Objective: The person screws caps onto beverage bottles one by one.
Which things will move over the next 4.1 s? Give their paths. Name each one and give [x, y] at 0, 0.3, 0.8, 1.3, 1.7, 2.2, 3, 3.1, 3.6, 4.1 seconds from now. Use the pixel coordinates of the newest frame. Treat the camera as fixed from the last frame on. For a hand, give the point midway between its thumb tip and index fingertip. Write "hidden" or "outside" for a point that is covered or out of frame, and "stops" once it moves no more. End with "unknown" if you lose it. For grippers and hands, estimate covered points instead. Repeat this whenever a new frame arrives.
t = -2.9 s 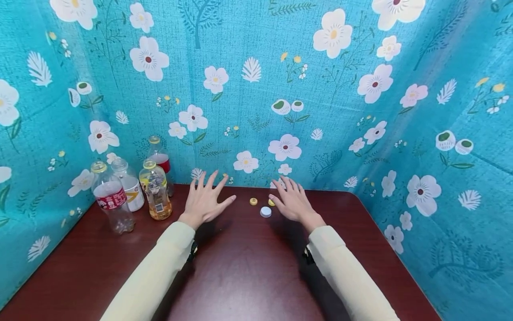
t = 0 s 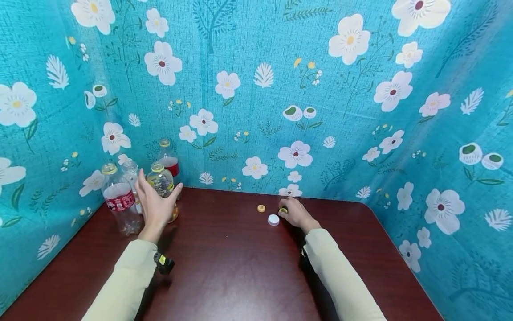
yellow-label iced tea bottle: [163, 192] [163, 192] [162, 193] [166, 194] [172, 197] [179, 198] [195, 205] stops
bright yellow bottle cap: [283, 210] [283, 211] [283, 210] [286, 207] [289, 204] [291, 205] [289, 207] [289, 208] [289, 205] [292, 201]
left hand: [164, 176] [161, 177] [164, 177] [171, 177] [176, 179] [184, 178] [201, 185] stops
right hand: [283, 212] [284, 211] [284, 212] [287, 208] [289, 206] [291, 207] [290, 209] [290, 209] [289, 207] [291, 203]

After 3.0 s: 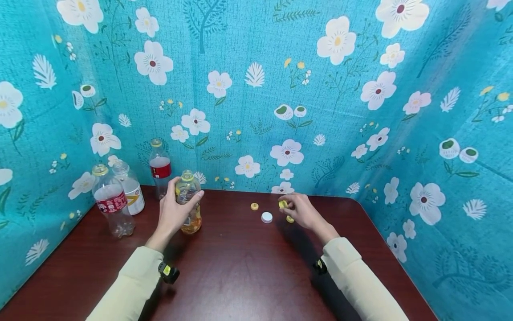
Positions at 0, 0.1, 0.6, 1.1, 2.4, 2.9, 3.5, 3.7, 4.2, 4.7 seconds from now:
yellow-label iced tea bottle: [189, 203] [190, 203] [190, 204] [190, 205] [225, 212] [238, 215] [249, 219] [251, 220] stops
bright yellow bottle cap: [282, 204] [282, 204] [281, 202] [284, 198] [283, 191] [278, 186] [272, 184] [270, 185] [265, 187] [259, 188]
left hand: [194, 184] [195, 185] [195, 186] [195, 182] [236, 188] [250, 193] [262, 198] [265, 199] [269, 199] [264, 200]
right hand: [283, 206] [283, 206] [282, 204] [284, 200] [283, 191] [279, 188] [273, 186] [271, 187] [266, 189] [259, 192]

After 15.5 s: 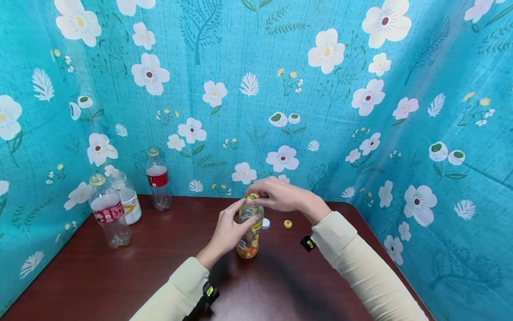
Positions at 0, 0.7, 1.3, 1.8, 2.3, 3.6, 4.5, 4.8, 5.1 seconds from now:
yellow-label iced tea bottle: [250, 228] [248, 228] [250, 228] [249, 228] [250, 228] [229, 213] [213, 192] [211, 187] [211, 185]
bright yellow bottle cap: [252, 197] [251, 196] [252, 197] [253, 196] [253, 196] [230, 183] [214, 164] [210, 160] [209, 159]
left hand: [260, 206] [261, 208] [260, 206] [262, 207] [259, 206] [237, 190] [219, 170] [215, 165] [214, 163]
right hand: [251, 204] [254, 201] [251, 203] [253, 204] [250, 204] [259, 199] [282, 215] stops

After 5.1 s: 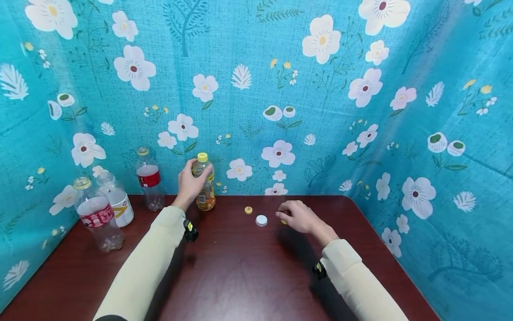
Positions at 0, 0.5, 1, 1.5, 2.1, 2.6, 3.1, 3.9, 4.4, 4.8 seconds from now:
small red-label cola bottle: [150, 179] [150, 179] [150, 179] [150, 179] [150, 179] [150, 179] [150, 179] [155, 179] [163, 184] [169, 188]
golden yellow bottle cap: [284, 221] [284, 221] [284, 221] [286, 220] [285, 219] [284, 220] [285, 221] [285, 220] [280, 216] [276, 212]
left hand: [207, 161] [208, 160] [207, 158] [197, 161] [158, 160] [150, 159] [153, 160] [157, 159] [167, 163] [173, 167]

